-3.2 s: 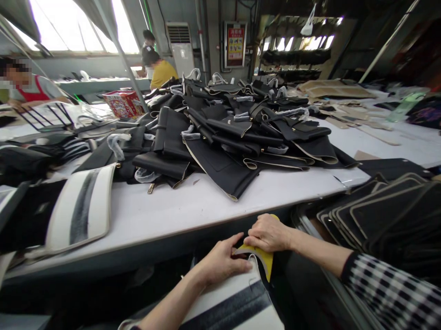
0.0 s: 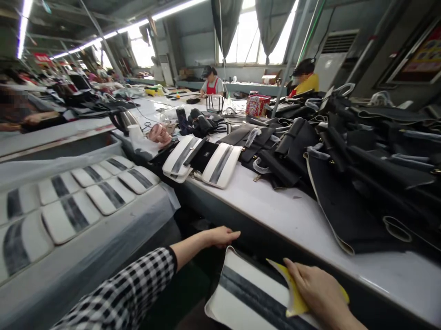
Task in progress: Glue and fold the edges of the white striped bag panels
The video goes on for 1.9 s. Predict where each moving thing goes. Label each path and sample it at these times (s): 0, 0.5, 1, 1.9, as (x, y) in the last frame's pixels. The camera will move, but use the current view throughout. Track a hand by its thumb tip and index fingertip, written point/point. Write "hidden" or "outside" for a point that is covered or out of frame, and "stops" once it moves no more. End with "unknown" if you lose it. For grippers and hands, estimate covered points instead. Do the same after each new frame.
yellow notched scraper tool: (298, 287) (244, 254) (235, 248) (239, 251)
black bag with white striped panel: (258, 298) (249, 294) (247, 293) (244, 291)
left hand: (250, 237)/(241, 247) (229, 249)/(235, 259) unknown
right hand: (290, 262)/(291, 279) (233, 231)/(244, 247) (219, 230)/(234, 239) (218, 237)/(233, 243)

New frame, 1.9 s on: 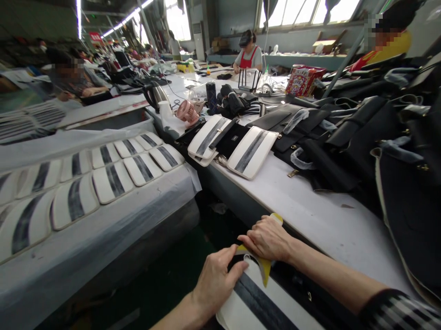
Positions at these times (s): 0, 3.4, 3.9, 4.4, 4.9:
yellow notched scraper tool: (263, 257) outside outside outside outside
black bag with white striped panel: (265, 305) hidden outside outside outside
right hand: (240, 236)/(256, 245) (206, 319)/(198, 310) (219, 324)/(199, 315) (224, 315)/outside unknown

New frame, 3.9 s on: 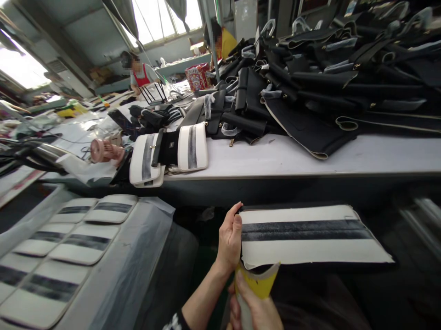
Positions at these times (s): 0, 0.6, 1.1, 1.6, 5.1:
yellow notched scraper tool: (256, 287) (259, 271) (272, 259) (290, 245) (289, 150)
black bag with white striped panel: (307, 235) (307, 223) (318, 221) (314, 234) (307, 231)
left hand: (237, 214)/(242, 204) (239, 212)/(242, 204) (252, 212)/(252, 203) (221, 221)/(221, 206) (245, 208)/(241, 208)
right hand: (242, 275)/(230, 291) (244, 268)/(240, 299) unknown

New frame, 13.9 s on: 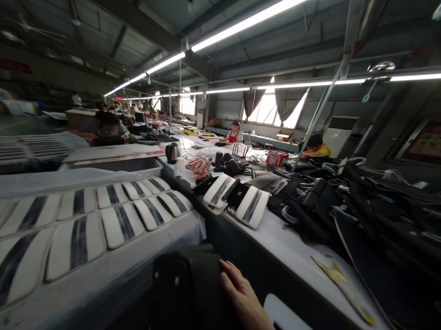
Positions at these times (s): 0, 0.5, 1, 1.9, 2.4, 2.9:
black bag with white striped panel: (193, 291) (197, 299) (190, 313) (215, 327) outside outside
right hand: (225, 277)/(220, 265) (218, 291)/(223, 265) (214, 284)/(211, 277) (244, 294)/(241, 314) outside (225, 328)/(223, 322)

